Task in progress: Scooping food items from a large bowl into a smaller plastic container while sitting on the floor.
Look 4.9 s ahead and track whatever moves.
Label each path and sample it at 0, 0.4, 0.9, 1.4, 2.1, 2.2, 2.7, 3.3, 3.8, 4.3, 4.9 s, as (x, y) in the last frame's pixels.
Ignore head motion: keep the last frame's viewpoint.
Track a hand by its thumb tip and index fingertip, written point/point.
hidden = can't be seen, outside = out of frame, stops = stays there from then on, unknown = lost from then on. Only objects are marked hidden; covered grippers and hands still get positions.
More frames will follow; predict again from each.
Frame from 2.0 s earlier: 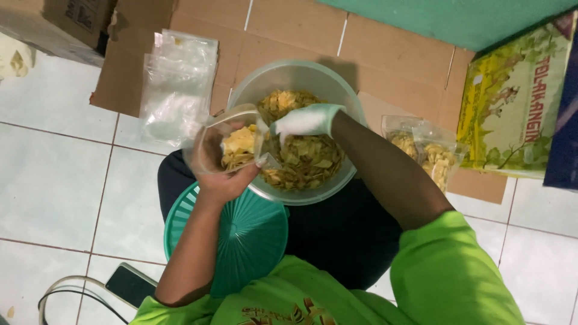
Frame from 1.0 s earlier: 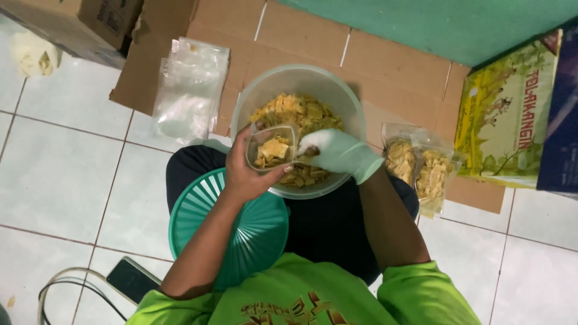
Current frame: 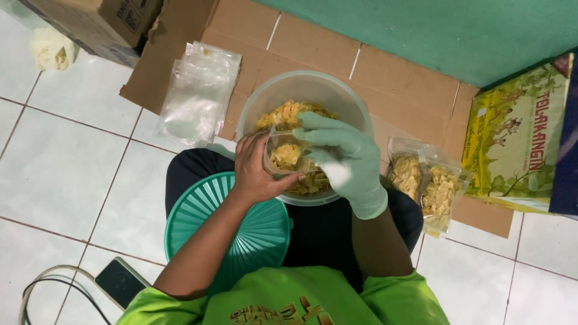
right hand: (308, 150)/(311, 133) (314, 175)/(312, 151) (323, 164)/(316, 163) (331, 141)/(337, 136) (328, 140)/(323, 124) (316, 161)/(316, 139) (306, 165)/(314, 168) (327, 140)/(328, 131) (314, 154)/(311, 149) (311, 173)/(313, 162) (305, 168)/(307, 160)

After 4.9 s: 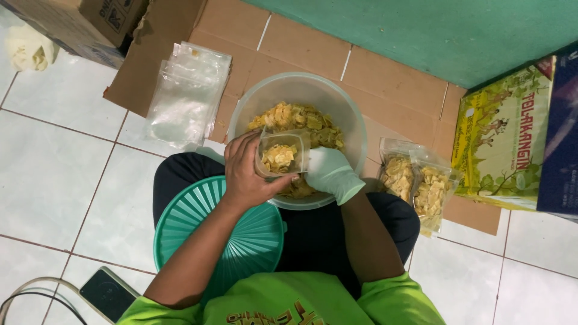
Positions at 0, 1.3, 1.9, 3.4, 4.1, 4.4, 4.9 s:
right hand: (300, 170)/(301, 163) (310, 159)/(314, 151) (306, 184)/(310, 161) (318, 148)/(313, 135) (294, 162)/(297, 155) (322, 144)/(321, 127) (305, 178)/(315, 168)

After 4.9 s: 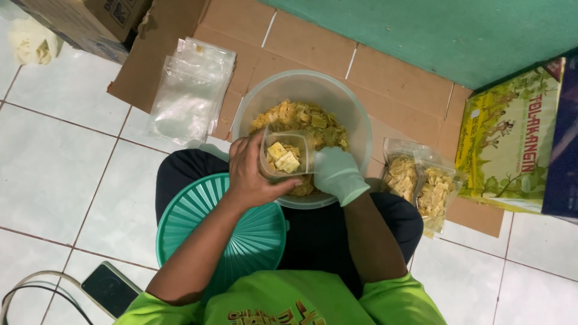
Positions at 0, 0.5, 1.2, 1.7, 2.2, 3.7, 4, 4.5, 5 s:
clear plastic pouch of chips: (286, 155) (282, 146) (295, 149) (297, 155) (284, 152) (291, 162) (296, 168) (291, 161) (290, 163)
left hand: (299, 183)/(268, 128) (285, 168)/(268, 129) (289, 189)/(277, 116) (289, 169)/(286, 128) (308, 186)/(254, 104) (304, 183)/(284, 140) (307, 188)/(287, 143) (302, 185)/(279, 137) (304, 185)/(279, 138)
right hand: (307, 175)/(317, 166) (294, 188)/(299, 151) (317, 158)/(314, 151) (300, 182)/(296, 132) (306, 191)/(294, 149) (324, 150)/(318, 141) (329, 149)/(344, 135) (318, 148)/(321, 129) (293, 169)/(302, 163)

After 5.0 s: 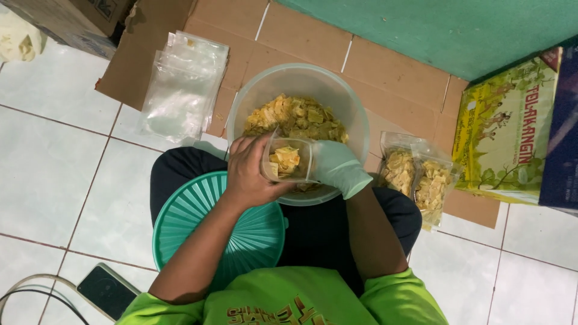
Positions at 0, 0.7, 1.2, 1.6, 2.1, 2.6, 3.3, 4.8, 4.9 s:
left hand: (302, 182)/(276, 135) (299, 179)/(272, 128) (302, 183)/(282, 131) (301, 181)/(276, 125) (305, 180)/(287, 129) (297, 172)/(289, 128) (298, 173)/(280, 126) (297, 171)/(275, 130) (297, 170)/(274, 130)
right hand: (290, 166)/(299, 159) (323, 140)/(331, 121) (312, 160)/(325, 146) (328, 138)/(328, 118) (311, 161)/(311, 148) (321, 166)/(317, 163) (329, 133)/(332, 122) (312, 174)/(307, 164) (311, 173)/(308, 165)

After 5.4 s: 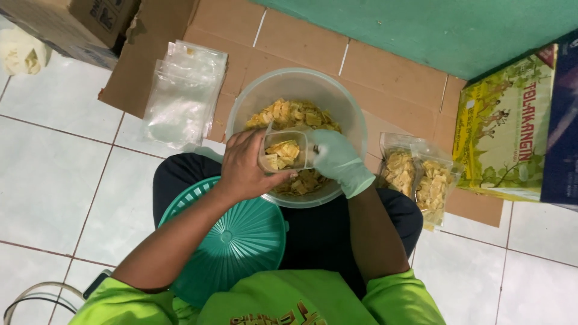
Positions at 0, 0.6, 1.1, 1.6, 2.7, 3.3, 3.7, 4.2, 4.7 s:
right hand: (300, 150)/(304, 141) (320, 133)/(316, 120) (297, 151)/(298, 138) (305, 177)/(311, 161) (299, 136)/(304, 118) (305, 169)/(309, 156) (317, 139)/(310, 132) (305, 148)/(307, 125) (295, 176)/(308, 155)

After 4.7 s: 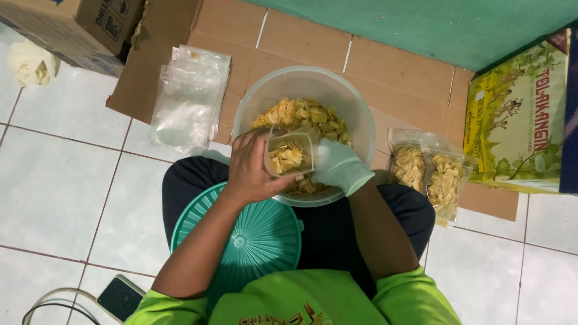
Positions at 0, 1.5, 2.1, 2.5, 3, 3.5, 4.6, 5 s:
clear plastic pouch of chips: (289, 155) (291, 156) (290, 155) (290, 159) (292, 164) (297, 167) (293, 166) (292, 166)
left hand: (300, 175)/(278, 135) (308, 169)/(277, 127) (308, 170)/(275, 128) (304, 175)/(276, 130) (305, 181)/(279, 136) (312, 186)/(279, 143) (304, 182)/(274, 145) (303, 181)/(275, 144)
right hand: (301, 176)/(313, 155) (318, 152)/(323, 131) (314, 158)/(316, 139) (313, 178)/(320, 154) (312, 157)/(313, 150) (310, 145)/(307, 132) (326, 137)/(321, 121) (307, 176)/(318, 158)

